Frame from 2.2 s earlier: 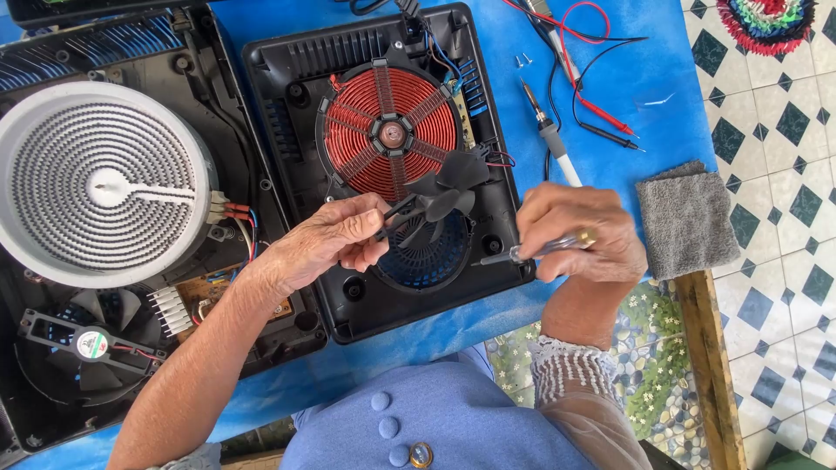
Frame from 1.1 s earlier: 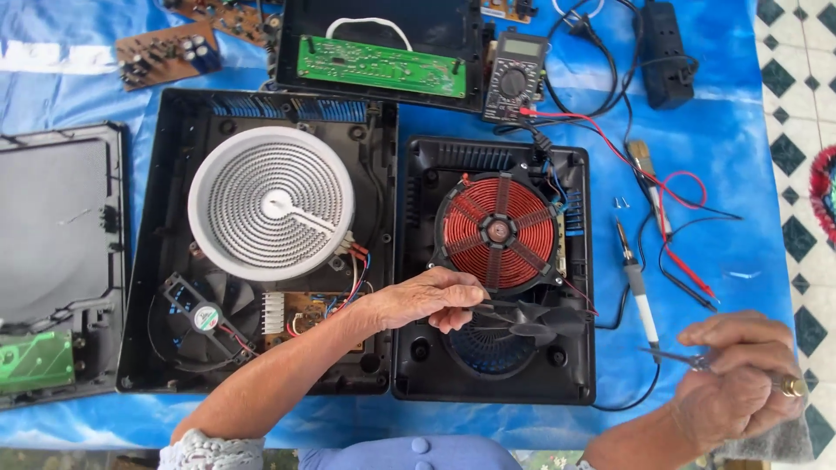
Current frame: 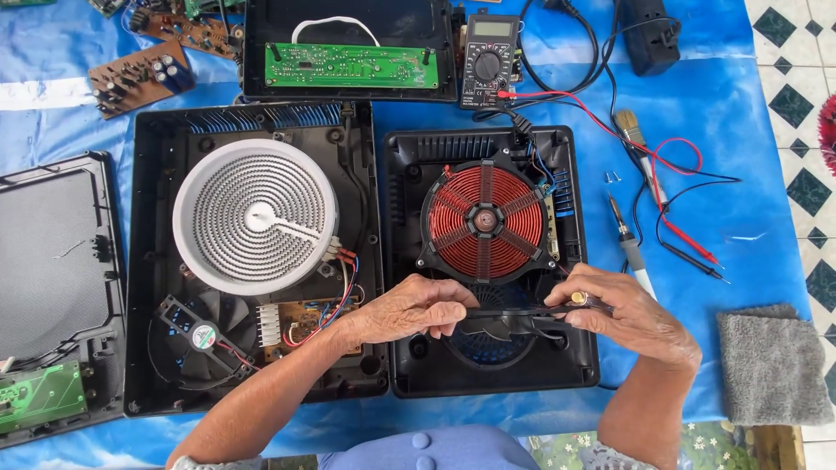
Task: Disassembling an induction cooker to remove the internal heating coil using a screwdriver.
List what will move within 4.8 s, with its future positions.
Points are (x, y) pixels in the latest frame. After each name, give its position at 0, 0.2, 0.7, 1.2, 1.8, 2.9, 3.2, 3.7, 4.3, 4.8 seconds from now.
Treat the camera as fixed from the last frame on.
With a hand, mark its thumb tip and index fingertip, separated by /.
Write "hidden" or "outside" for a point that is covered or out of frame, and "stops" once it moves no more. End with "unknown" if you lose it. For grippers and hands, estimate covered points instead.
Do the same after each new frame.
black cooling fan with bracket: (509, 320) (511, 320) (509, 320) (504, 322) (501, 324) (495, 328) stops
clear screwdriver with brass cap: (570, 302) (566, 302) (589, 308) (572, 309) (565, 304) (563, 311) (558, 310) (563, 312) (570, 310) (570, 303)
left hand: (461, 310)/(476, 315) (461, 311)/(474, 319) (470, 335)/(462, 323) (468, 334)/(459, 314) (466, 340)/(452, 318) (461, 341)/(451, 315) (462, 341)/(451, 316) (459, 341)/(451, 314) (459, 341)/(452, 316) (459, 344)/(447, 325)
right hand: (566, 316)/(546, 307) (566, 311)/(547, 303) (560, 325)/(553, 319) (547, 332)/(547, 320) (538, 328)/(546, 318) (541, 321)/(543, 320) (536, 325)/(544, 321) (551, 327)/(542, 316) (551, 320)/(548, 318) (551, 306)/(553, 310)

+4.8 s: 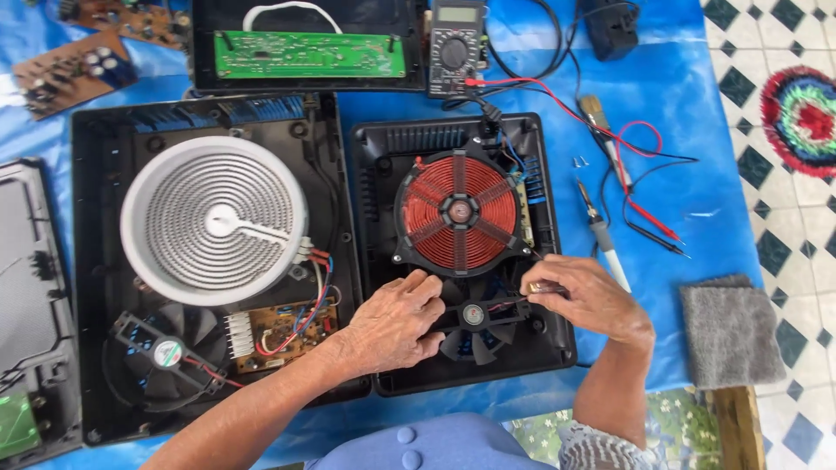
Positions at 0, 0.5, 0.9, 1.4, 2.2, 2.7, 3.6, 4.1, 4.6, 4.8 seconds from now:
clear screwdriver with brass cap: (546, 289) (542, 288) (542, 290) (538, 287) (540, 287) (546, 287) (686, 241) (648, 210) (636, 257) (636, 259)
right hand: (527, 292)/(530, 297) (526, 295)/(536, 300) (525, 295)/(538, 301) (524, 294)/(532, 302) (525, 292)/(538, 298) (524, 296)/(538, 303) (717, 240)/(694, 218) (655, 206)/(643, 200) (589, 249)/(611, 237) (598, 249)/(617, 238)

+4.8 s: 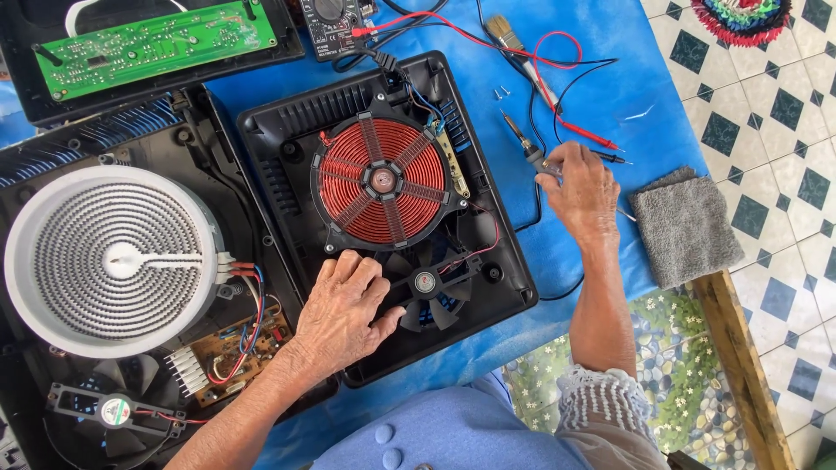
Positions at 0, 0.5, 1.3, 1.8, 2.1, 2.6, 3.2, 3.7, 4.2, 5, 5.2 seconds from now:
black cooling fan with bracket: (423, 282) (423, 281) (420, 283) (418, 284) (410, 283) (386, 293) (404, 293) (401, 318) stops
clear screwdriver with brass cap: (577, 180) (622, 209) (549, 179) (504, 229) (469, 267) (392, 351) (436, 202) (366, 243) (363, 247) (325, 258) (318, 250)
white and gray soldering iron: (539, 162) (582, 175) (569, 171) stops
left hand: (397, 306)/(377, 300) (397, 306)/(375, 301) (396, 307)/(374, 304) (397, 306)/(375, 291) (396, 306)/(375, 289) (393, 308)/(373, 300) (395, 307)/(372, 302) (319, 265)/(319, 250) (323, 253)/(315, 248) (332, 251)/(326, 259) (332, 251)/(325, 260)
right hand: (540, 180)/(555, 164) (584, 189)/(595, 179) (521, 179)/(517, 161) (158, 420)/(154, 421) unknown

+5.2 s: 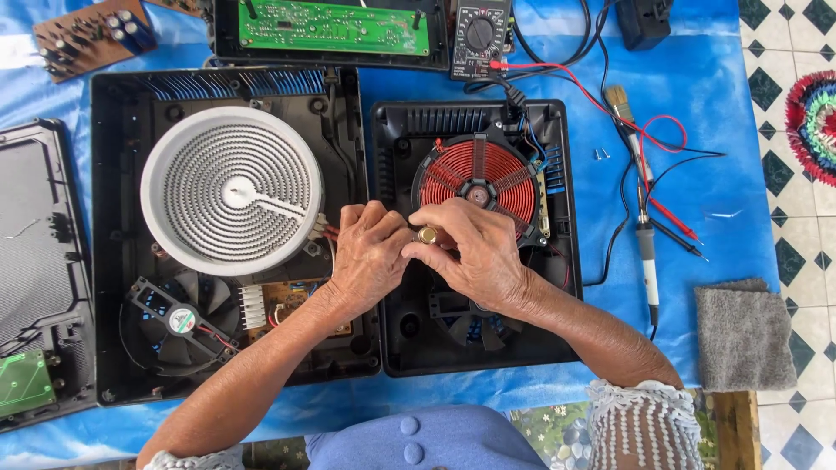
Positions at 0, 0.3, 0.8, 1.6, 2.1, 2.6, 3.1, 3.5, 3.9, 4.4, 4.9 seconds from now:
clear screwdriver with brass cap: (426, 235) (421, 246) (415, 252) (437, 253) (441, 254) (437, 254) (435, 254) (434, 262) (420, 264) (425, 248) (433, 249)
left hand: (416, 243)/(406, 249) (420, 244)/(406, 249) (397, 227)/(396, 241) (427, 257)/(421, 255) (427, 240)/(425, 247) (426, 238)/(429, 255) (417, 232)/(413, 246) (412, 238)/(412, 256) (420, 257)/(409, 257) (416, 244)/(414, 249) (422, 240)/(417, 246)
right hand: (405, 242)/(412, 219) (409, 244)/(406, 228) (402, 257)/(392, 244) (421, 255)/(416, 246) (415, 265)/(430, 246) (419, 262)/(427, 257) (414, 263)/(424, 254) (422, 267)/(417, 262) (416, 263)/(401, 256) (420, 261)/(410, 248) (413, 255)/(414, 242)

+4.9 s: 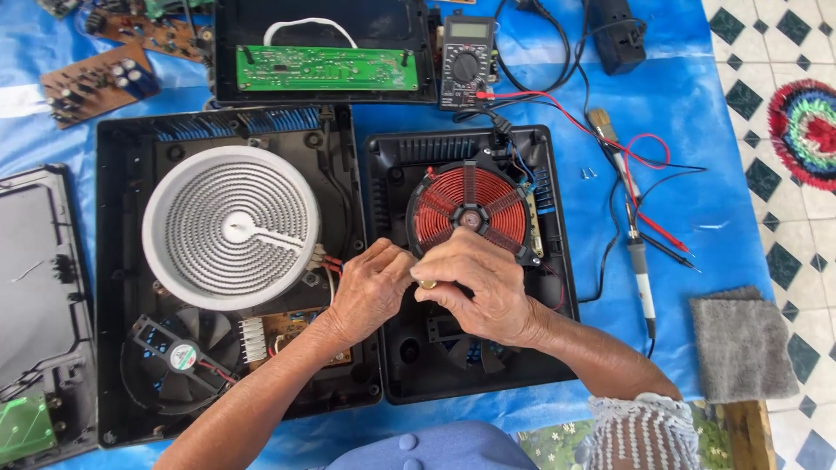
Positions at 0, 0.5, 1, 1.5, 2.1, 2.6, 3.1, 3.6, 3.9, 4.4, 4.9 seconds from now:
left hand: (417, 267)/(413, 273) (427, 261)/(414, 277) (420, 272)/(409, 280) (418, 267)/(406, 282) (418, 263)/(401, 275) (398, 253)/(396, 268) (410, 267)/(399, 276) (417, 273)/(408, 277) (413, 275)/(411, 275) (415, 267)/(409, 277) (415, 266)/(407, 271)
right hand: (407, 287)/(408, 274) (411, 293)/(427, 273) (407, 284)/(400, 270) (398, 297)/(405, 271) (397, 315)/(393, 278) (407, 287)/(403, 274) (402, 301)/(399, 281) (411, 289)/(406, 279) (416, 277)/(402, 266) (401, 290)/(407, 275) (407, 294)/(396, 272)

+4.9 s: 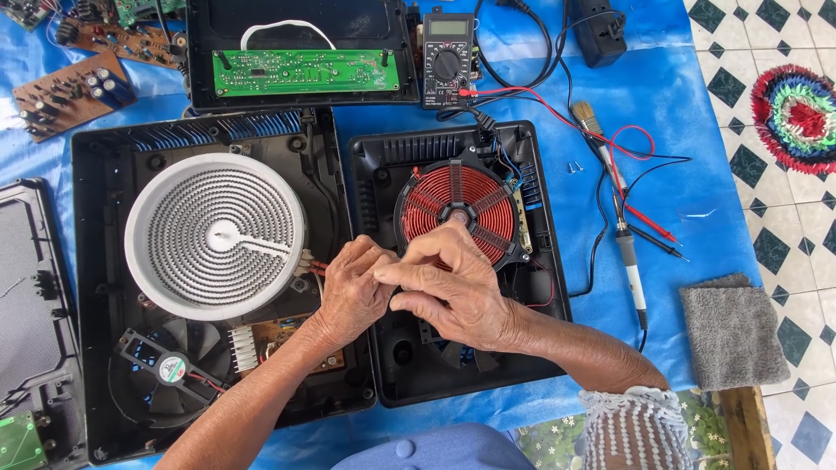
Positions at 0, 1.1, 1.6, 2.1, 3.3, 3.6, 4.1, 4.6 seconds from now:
clear screwdriver with brass cap: (400, 282) (400, 275) (401, 272) (395, 266) (427, 272) (428, 275) (597, 202) (630, 243)
left hand: (403, 265)/(395, 270) (405, 268)/(387, 280) (395, 270)/(398, 271) (397, 266)/(398, 263) (404, 267)/(402, 257) (408, 275)/(398, 249) (404, 267)/(407, 259) (411, 273)/(411, 268)
right hand: (393, 294)/(381, 272) (404, 279)/(388, 268) (400, 270)/(386, 260) (400, 266)/(385, 249) (405, 277)/(400, 259) (402, 278)/(398, 268) (567, 192)/(566, 194) (583, 196)/(589, 202)

